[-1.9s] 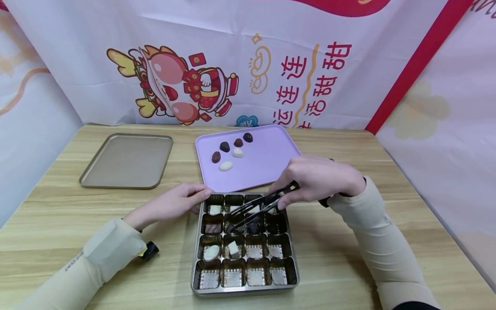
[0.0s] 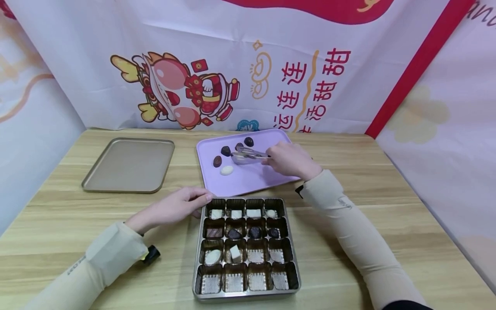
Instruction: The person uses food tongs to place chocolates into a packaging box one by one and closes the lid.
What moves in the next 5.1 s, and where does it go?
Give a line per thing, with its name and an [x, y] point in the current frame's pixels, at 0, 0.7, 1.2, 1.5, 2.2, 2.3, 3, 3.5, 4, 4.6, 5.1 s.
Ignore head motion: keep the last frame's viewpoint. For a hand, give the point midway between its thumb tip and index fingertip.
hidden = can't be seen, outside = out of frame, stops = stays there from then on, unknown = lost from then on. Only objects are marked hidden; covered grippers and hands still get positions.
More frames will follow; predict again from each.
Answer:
metal food tongs: [257, 156] [275, 156] [276, 171] [275, 191] [283, 228] [283, 229] [284, 229] [277, 181] [257, 161] [245, 165] [251, 162]
white heart-shaped chocolate: [239, 157] [252, 155] [250, 174] [245, 196] [253, 241] [254, 244] [252, 253] stops
right hand: [263, 164] [287, 164] [287, 176] [285, 195] [294, 226] [294, 227] [293, 224] [285, 185] [264, 168] [253, 171] [260, 168]

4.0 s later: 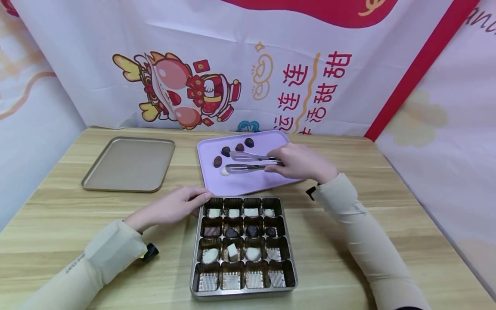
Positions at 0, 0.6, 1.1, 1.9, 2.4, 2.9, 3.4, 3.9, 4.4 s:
metal food tongs: [258, 162] [246, 166] [252, 163] [266, 164] [281, 175] [298, 208] [304, 227] [301, 221] [298, 186]
white oval chocolate: [226, 171] [226, 169] [231, 165] [244, 166] [255, 178] [268, 215] [274, 243] [273, 254] [273, 254]
right hand: [264, 169] [253, 171] [260, 169] [276, 170] [292, 181] [312, 210] [316, 226] [311, 220] [306, 188]

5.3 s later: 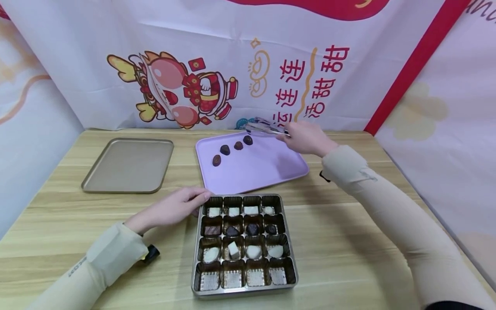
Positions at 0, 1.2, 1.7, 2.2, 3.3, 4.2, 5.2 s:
metal food tongs: [271, 129] [263, 140] [266, 147] [272, 157] [238, 241] [239, 245] [259, 139]
dark teardrop chocolate: [248, 139] [246, 139] [245, 144] [244, 155] [208, 257] [204, 277] [204, 277]
right hand: [277, 137] [269, 148] [276, 156] [287, 168] [259, 235] [254, 237] [267, 146]

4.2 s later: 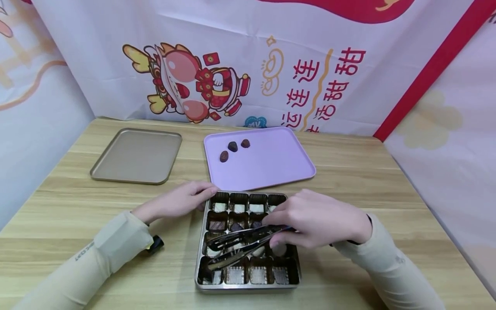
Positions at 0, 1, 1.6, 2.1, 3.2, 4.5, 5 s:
metal food tongs: [246, 242] [270, 138] [261, 144] [263, 145] [264, 149] [276, 155] [268, 186]
round brown chocolate: [245, 143] [245, 143] [245, 143] [246, 142] [248, 147] [251, 151] [238, 187]
right hand: [262, 235] [277, 145] [267, 151] [268, 153] [271, 158] [287, 169] [283, 192]

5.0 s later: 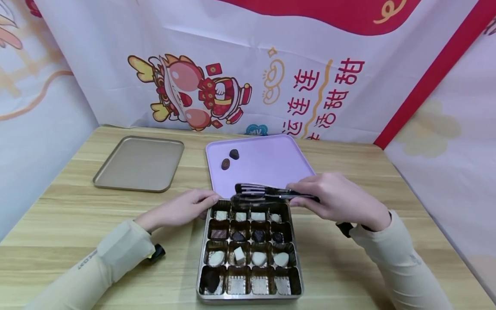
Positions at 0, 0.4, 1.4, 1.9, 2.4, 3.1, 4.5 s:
metal food tongs: [271, 194] [268, 231] [269, 243] [273, 191] [258, 147] [248, 152] [276, 159]
round brown chocolate: [241, 195] [237, 237] [237, 283] stops
dark heart-shaped chocolate: [234, 154] [234, 154] [234, 154] [234, 154] [234, 154] [233, 153] [255, 157]
right hand: [286, 200] [284, 229] [281, 236] [283, 193] [266, 154] [255, 160] [284, 170]

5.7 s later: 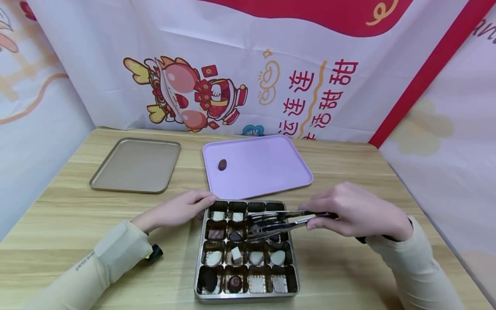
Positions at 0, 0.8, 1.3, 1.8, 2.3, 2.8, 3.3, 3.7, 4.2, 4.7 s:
metal food tongs: [285, 220] [287, 259] [288, 254] [286, 227] [272, 165] [242, 156] [235, 165] [236, 164] [237, 164] [251, 162]
dark heart-shaped chocolate: [255, 227] [259, 275] [257, 284] stops
right hand: [299, 220] [299, 254] [299, 248] [300, 225] [279, 174] [251, 167] [243, 173] [242, 171] [243, 171] [264, 172]

